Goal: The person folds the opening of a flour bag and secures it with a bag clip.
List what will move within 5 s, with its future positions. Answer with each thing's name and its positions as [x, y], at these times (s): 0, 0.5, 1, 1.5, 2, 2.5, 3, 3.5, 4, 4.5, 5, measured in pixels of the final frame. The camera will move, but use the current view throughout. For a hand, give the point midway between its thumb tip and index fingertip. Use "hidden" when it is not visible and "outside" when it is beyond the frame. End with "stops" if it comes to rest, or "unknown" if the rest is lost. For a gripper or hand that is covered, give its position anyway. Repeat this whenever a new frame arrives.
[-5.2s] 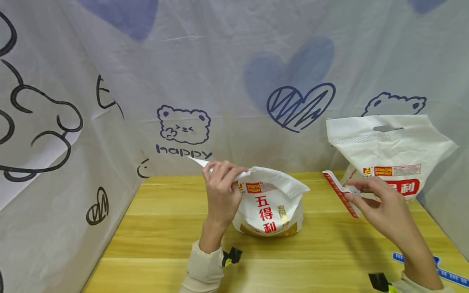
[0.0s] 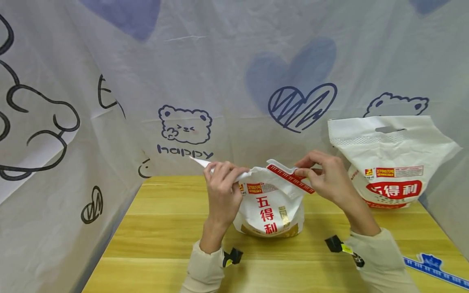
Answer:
red bag clip: [291, 177] [288, 179] [285, 179] [280, 179] [279, 178] stops
left hand: [239, 173] [239, 172] [239, 171] [240, 166] [243, 163] [243, 162] [242, 163] [244, 160] [239, 164] [237, 179] [249, 201]
right hand: [293, 169] [291, 172] [287, 172] [281, 170] [280, 171] [280, 171] [279, 169] [283, 169] [290, 177] [292, 193] [290, 206]

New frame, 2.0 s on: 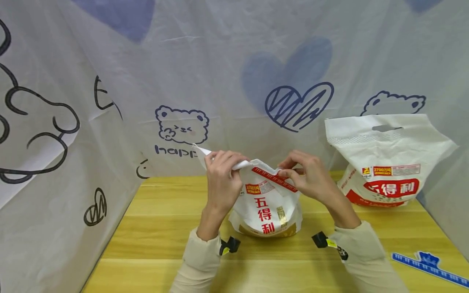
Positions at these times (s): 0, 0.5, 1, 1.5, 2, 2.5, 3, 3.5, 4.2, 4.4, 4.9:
left hand: [239, 163] [240, 162] [239, 163] [240, 160] [236, 164] [233, 179] [246, 201] [258, 220] [257, 221] [257, 219] [251, 216]
right hand: [277, 171] [277, 171] [276, 169] [279, 169] [287, 176] [289, 192] [287, 206] [284, 215] [278, 219] [278, 218] [275, 214]

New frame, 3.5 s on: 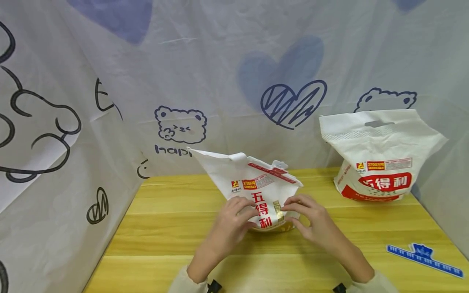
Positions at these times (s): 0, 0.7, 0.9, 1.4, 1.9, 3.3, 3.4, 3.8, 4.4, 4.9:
white and gold flour bag: [257, 190] [256, 191] [256, 191] [252, 189] [238, 184] [182, 174] [181, 173] [173, 171] [167, 170] [168, 170]
red bag clip: [271, 171] [271, 171] [271, 171] [267, 170] [250, 164] [192, 155] [190, 155] [183, 153] [176, 153] [176, 152]
left hand: [255, 215] [255, 216] [254, 215] [249, 212] [234, 206] [184, 196] [182, 196] [177, 193] [170, 192] [171, 192]
right hand: [281, 211] [275, 215] [275, 214] [272, 210] [257, 202] [207, 192] [205, 191] [200, 190] [193, 190] [192, 190]

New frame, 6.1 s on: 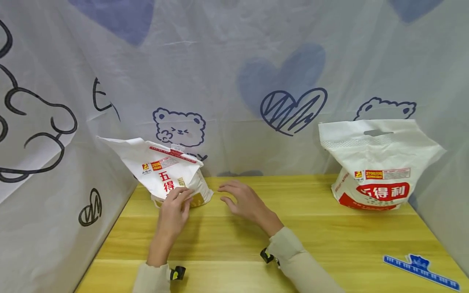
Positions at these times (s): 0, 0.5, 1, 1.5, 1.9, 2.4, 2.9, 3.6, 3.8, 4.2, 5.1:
left hand: [194, 193] [211, 191] [236, 191] [255, 190] [277, 194] [306, 197] [330, 197] [357, 201] [364, 201] [367, 199] [366, 193]
right hand: [219, 192] [240, 192] [268, 190] [298, 190] [322, 191] [348, 191] [364, 192] [382, 195] [382, 194] [385, 196] [380, 197]

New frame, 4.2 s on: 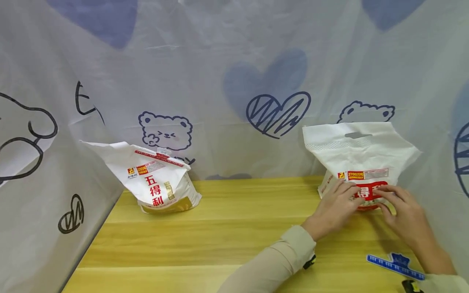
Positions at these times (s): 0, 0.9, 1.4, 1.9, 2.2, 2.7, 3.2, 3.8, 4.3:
white and red flour bag: [359, 165] [357, 168] [356, 171] [349, 171] [344, 172] [331, 173] [320, 174] [305, 176] [292, 178]
left hand: [351, 200] [350, 194] [351, 194] [343, 194] [337, 195] [325, 195] [314, 197] [299, 199] [288, 200]
right hand: [367, 196] [363, 197] [365, 197] [357, 197] [352, 197] [340, 198] [328, 199] [314, 201] [303, 202]

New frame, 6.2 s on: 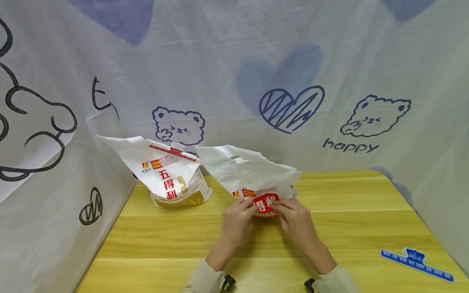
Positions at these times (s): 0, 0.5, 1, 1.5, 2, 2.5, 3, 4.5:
left hand: [250, 206] [243, 207] [244, 206] [244, 205] [245, 201] [240, 176] [247, 147] [251, 162]
right hand: [269, 206] [264, 207] [264, 205] [266, 205] [272, 197] [279, 186] [285, 169] [282, 175]

